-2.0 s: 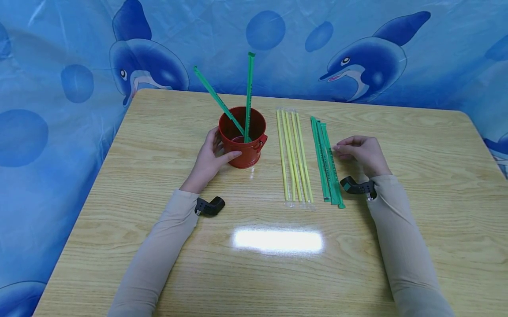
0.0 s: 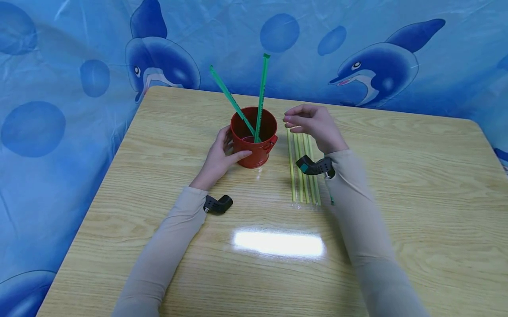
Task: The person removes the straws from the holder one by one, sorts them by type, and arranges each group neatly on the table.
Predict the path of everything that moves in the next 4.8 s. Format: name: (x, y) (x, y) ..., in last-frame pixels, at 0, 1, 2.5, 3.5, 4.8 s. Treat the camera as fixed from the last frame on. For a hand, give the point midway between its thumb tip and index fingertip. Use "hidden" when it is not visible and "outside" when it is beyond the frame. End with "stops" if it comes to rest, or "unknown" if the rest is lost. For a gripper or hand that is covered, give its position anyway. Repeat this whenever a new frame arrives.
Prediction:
green wrapped straw: (262, 99) (260, 98) (272, 94) (293, 85) (337, 78)
right hand: (290, 116) (264, 102) (277, 95) (296, 88) (338, 83)

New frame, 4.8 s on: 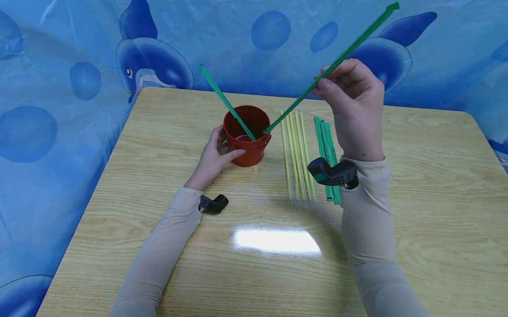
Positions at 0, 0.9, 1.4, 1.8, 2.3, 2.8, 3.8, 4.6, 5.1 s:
green wrapped straw: (325, 75) (368, 104) hidden hidden (361, 152) (352, 161) (344, 164) (336, 165) (336, 165)
right hand: (326, 80) (373, 102) (383, 118) (376, 130) (365, 139) (355, 146) (352, 149) (353, 148) (352, 144)

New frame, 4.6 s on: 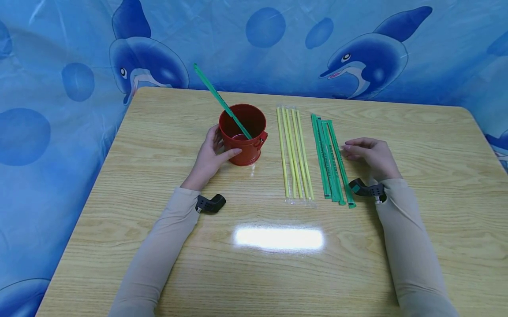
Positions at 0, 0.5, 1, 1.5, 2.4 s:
right hand: (350, 145) (349, 141) (333, 135) (301, 124) (262, 108)

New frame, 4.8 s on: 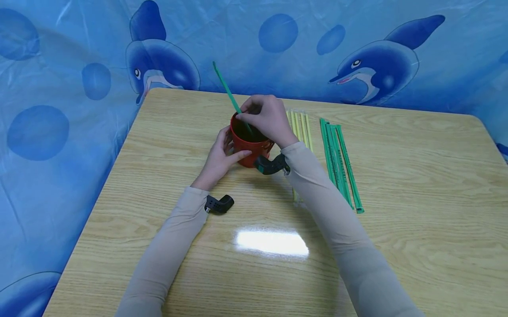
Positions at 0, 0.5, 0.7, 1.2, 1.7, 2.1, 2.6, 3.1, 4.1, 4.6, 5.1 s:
green wrapped straw: (235, 104) (238, 97) (239, 96) (247, 91) (265, 76) (280, 68) (307, 72) (345, 83) (379, 116) (381, 147) (369, 160)
right hand: (242, 114) (245, 110) (245, 109) (251, 102) (265, 90) (278, 80) (308, 76) (341, 94) (378, 124) (386, 142) (374, 151)

